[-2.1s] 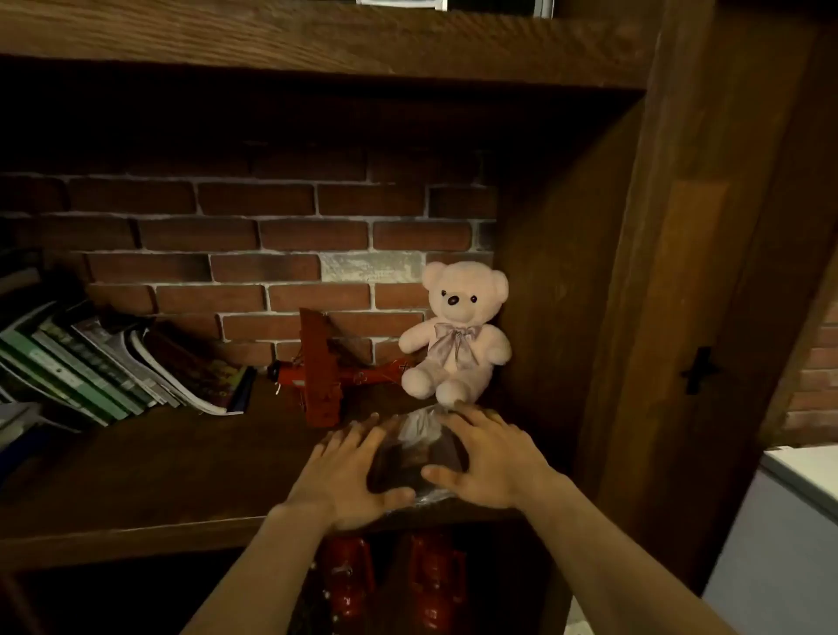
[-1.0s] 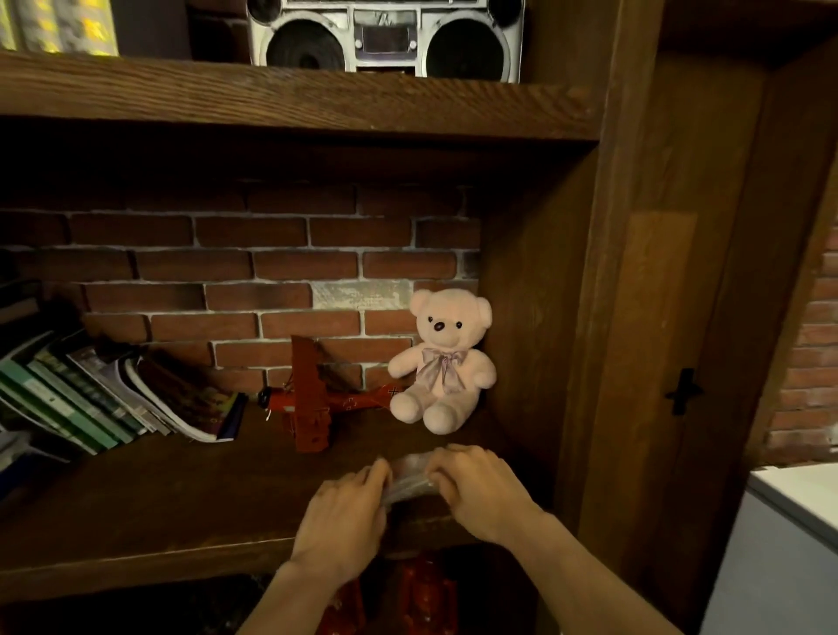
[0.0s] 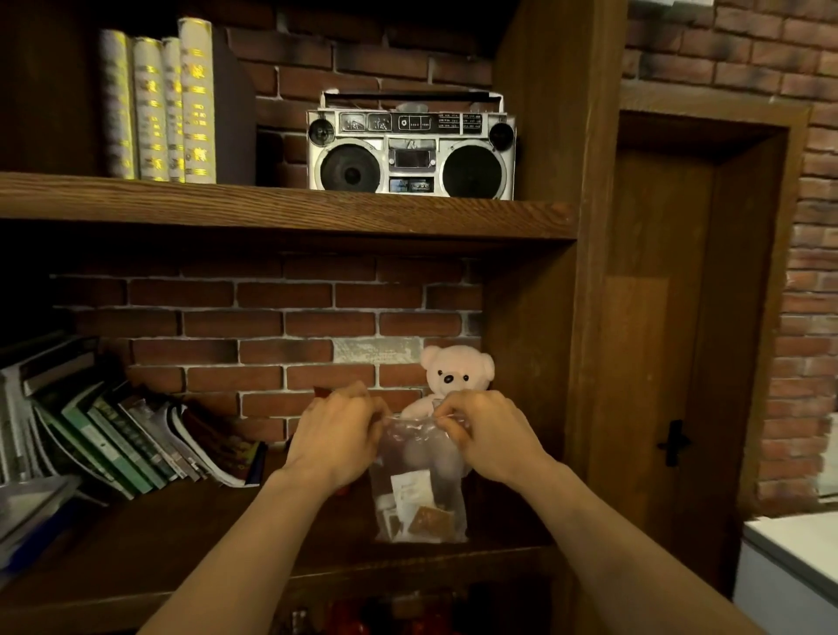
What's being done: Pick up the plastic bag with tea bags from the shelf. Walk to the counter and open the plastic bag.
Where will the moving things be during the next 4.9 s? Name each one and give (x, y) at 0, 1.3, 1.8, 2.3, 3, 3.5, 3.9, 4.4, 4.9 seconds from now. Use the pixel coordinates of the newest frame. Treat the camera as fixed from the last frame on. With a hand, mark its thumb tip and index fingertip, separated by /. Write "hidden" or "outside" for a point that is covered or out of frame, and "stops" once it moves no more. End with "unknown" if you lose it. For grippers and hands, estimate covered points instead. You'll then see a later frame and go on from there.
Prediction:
clear plastic zip bag: (419, 481) outside hidden hidden hidden hidden hidden hidden hidden
bunch of white and orange tea bags: (415, 511) outside hidden hidden hidden hidden hidden hidden hidden
left hand: (387, 413)/(393, 409) outside unknown
right hand: (442, 418)/(436, 421) outside unknown

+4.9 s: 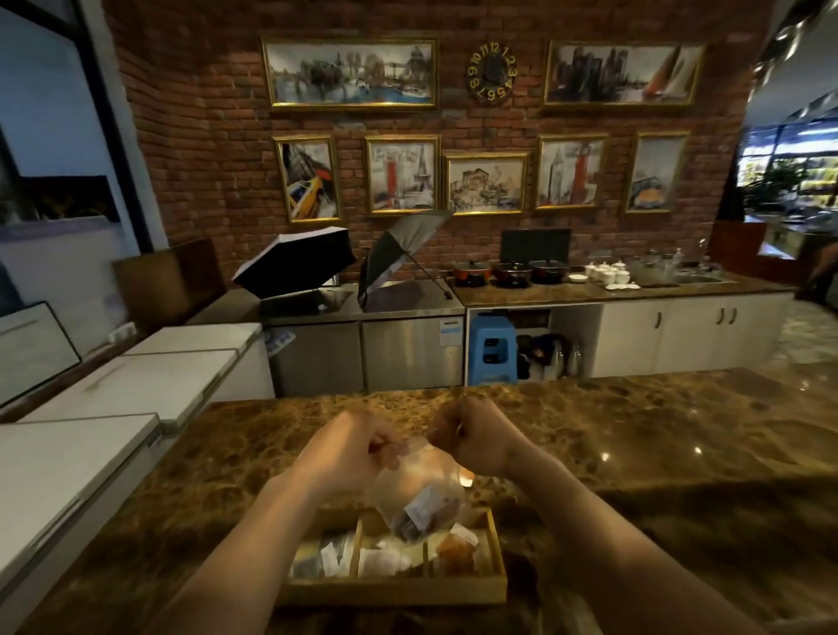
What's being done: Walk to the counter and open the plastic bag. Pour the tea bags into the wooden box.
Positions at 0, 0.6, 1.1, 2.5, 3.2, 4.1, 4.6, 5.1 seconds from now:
clear plastic zip bag: (419, 490) (398, 455) (382, 452) (397, 442) (413, 379) (416, 463) (403, 455) (426, 457)
bunch of white and orange tea bags: (424, 512) (403, 500) (396, 497) (410, 489) (428, 441) (433, 461) (415, 442) (437, 461)
left hand: (388, 457)/(407, 456) (397, 424)/(402, 424) (385, 411)/(393, 410) (372, 406)/(376, 414) (369, 349)/(380, 354) (410, 435)/(403, 408) (393, 435)/(390, 417) (420, 425)/(421, 412)
right hand: (437, 438)/(433, 444) (405, 416)/(401, 420) (396, 425)/(395, 417) (425, 405)/(415, 419) (434, 447)/(414, 456) (457, 446)/(452, 437) (432, 429)/(426, 418) (464, 422)/(459, 414)

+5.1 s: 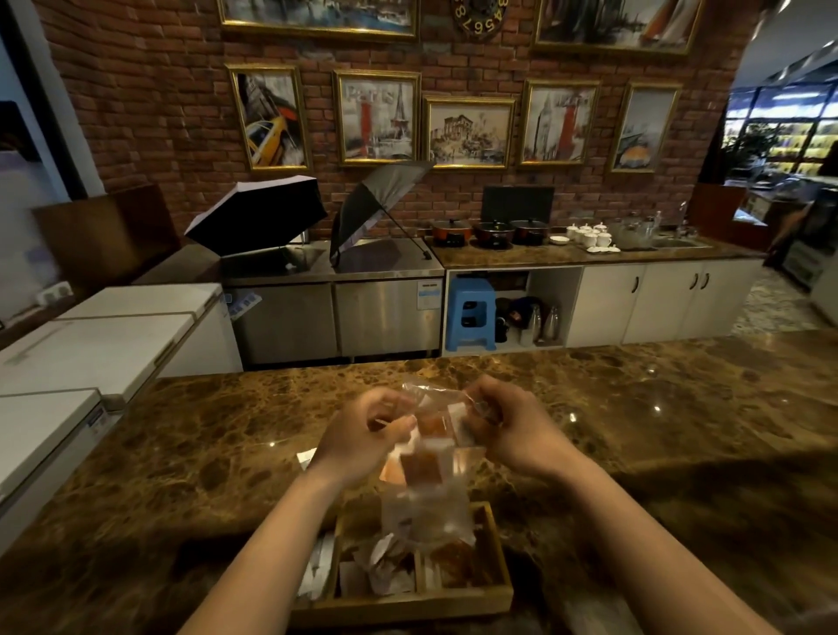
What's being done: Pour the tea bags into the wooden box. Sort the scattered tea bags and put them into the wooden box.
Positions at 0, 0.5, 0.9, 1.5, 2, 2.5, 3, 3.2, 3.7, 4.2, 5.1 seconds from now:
clear plastic zip bag: (427, 469) (456, 476) (461, 451) (493, 414) (560, 430) (629, 505) (621, 519) (620, 519) (643, 517) stops
bunch of white and orange tea bags: (429, 452) (455, 519) (454, 539) (454, 539) (454, 539) (454, 539) (454, 539) (454, 539) (454, 539) (446, 543) (450, 558)
left hand: (414, 418)/(415, 403) (439, 441)/(444, 429) (445, 466)/(440, 420) (455, 439)/(437, 403) (529, 405)/(513, 406) (641, 510)/(621, 464) (629, 571)/(618, 525) (606, 544)/(595, 504) (427, 491)/(431, 466) (408, 575)/(399, 530) (396, 546)/(399, 521)
right hand: (468, 414)/(463, 405) (496, 436)/(489, 430) (505, 416)/(497, 410) (563, 384)/(567, 373) (653, 424)/(660, 412) (718, 515)/(728, 496) (675, 536)/(659, 514) (668, 540)/(667, 536) (504, 494)/(499, 475) (465, 493)/(457, 475) (460, 521)/(455, 518)

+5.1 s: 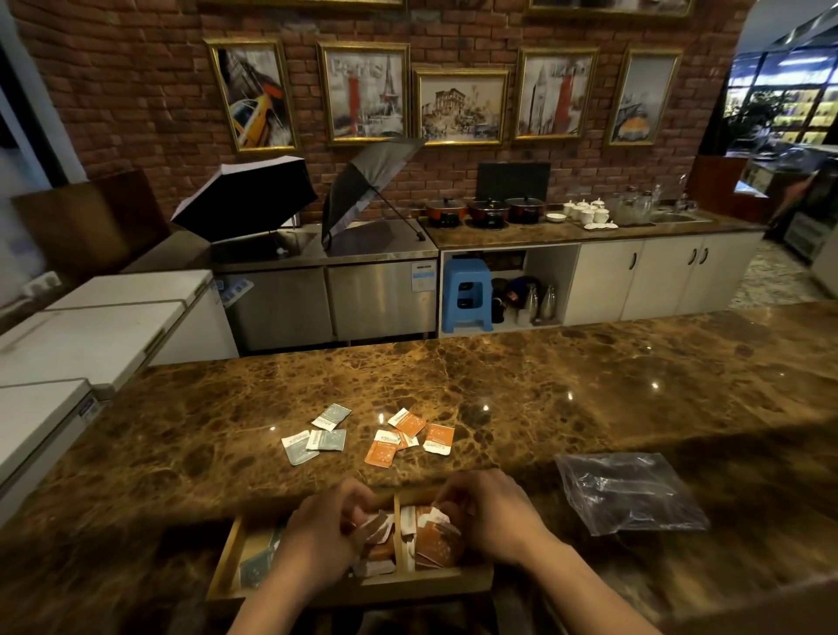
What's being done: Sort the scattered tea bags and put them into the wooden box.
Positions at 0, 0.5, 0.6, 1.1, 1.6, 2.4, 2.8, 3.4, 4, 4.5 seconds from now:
small bunch of orange tea bags: (390, 443) (390, 443) (390, 443) (390, 443) (395, 436) (404, 440) (387, 454) (364, 425) (379, 514) (385, 533)
orange and white tea bag: (439, 439) (439, 439) (439, 439) (439, 439) (436, 439) (436, 419) (382, 429) (432, 419) (426, 520) (423, 527)
left hand: (374, 530)/(376, 505) (385, 540)/(395, 523) (388, 543)/(397, 535) (391, 453)/(388, 435) (388, 442)/(385, 448) (412, 450)/(394, 418) (396, 460)/(378, 434) (371, 432)/(357, 418) (394, 528)/(372, 500) (391, 535)/(389, 528)
right hand: (439, 504)/(435, 500) (443, 490)/(436, 484) (445, 482)/(439, 475) (458, 446)/(456, 426) (439, 441)/(426, 426) (433, 412)/(440, 426) (382, 429)/(383, 428) (425, 416)/(431, 404) (429, 505)/(430, 488) (429, 512)/(418, 504)

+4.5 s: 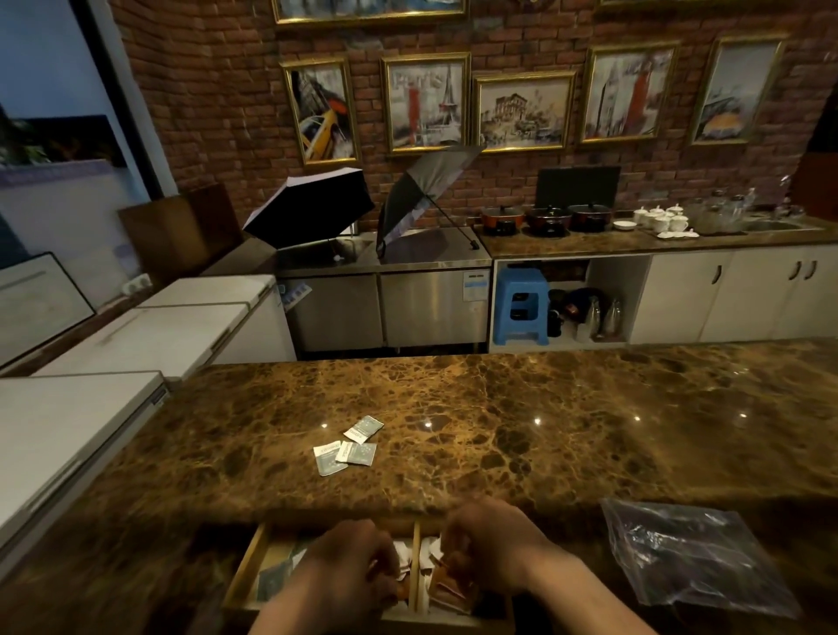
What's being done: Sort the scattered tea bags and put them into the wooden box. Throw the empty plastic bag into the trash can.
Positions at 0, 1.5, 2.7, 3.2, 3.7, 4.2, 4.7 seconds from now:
clear plastic zip bag: (697, 555) (697, 555) (697, 555) (697, 555) (697, 555) (697, 555) (672, 552)
small bunch of orange tea bags: (398, 566) hidden (345, 571) (345, 571) (345, 571) hidden hidden
green and white tea bag: (329, 458) (294, 441) (277, 553) (270, 575) hidden hidden hidden
pair of green and white tea bags: (360, 441) (357, 425) (325, 497) (283, 573) hidden hidden hidden
left hand: (403, 569)/(403, 560) (294, 452)/(293, 425) (267, 558)/(278, 537) (239, 522)/(258, 502) (340, 457)/(335, 415) (522, 480)/(493, 406) (710, 602)/(662, 491)
right hand: (447, 548)/(437, 538) (359, 423)/(360, 420) (341, 478)/(331, 468) (307, 532)/(290, 510) (388, 471)/(403, 442) (594, 513)/(622, 446) (764, 603)/(753, 518)

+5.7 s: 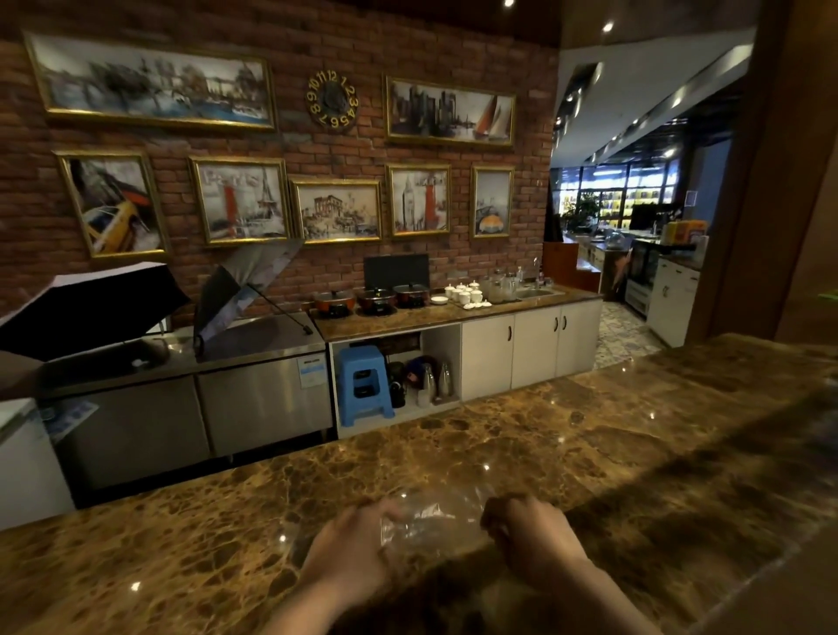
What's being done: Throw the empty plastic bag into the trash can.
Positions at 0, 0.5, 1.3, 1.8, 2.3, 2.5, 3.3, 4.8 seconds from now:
clear plastic zip bag: (436, 517) (432, 351) (212, 377) outside hidden hidden hidden hidden
left hand: (401, 545)/(412, 509) (381, 376)/(390, 348) (140, 427)/(140, 386) unknown
right hand: (492, 526)/(478, 520) (488, 361)/(477, 352) (274, 381)/(265, 371) outside unknown

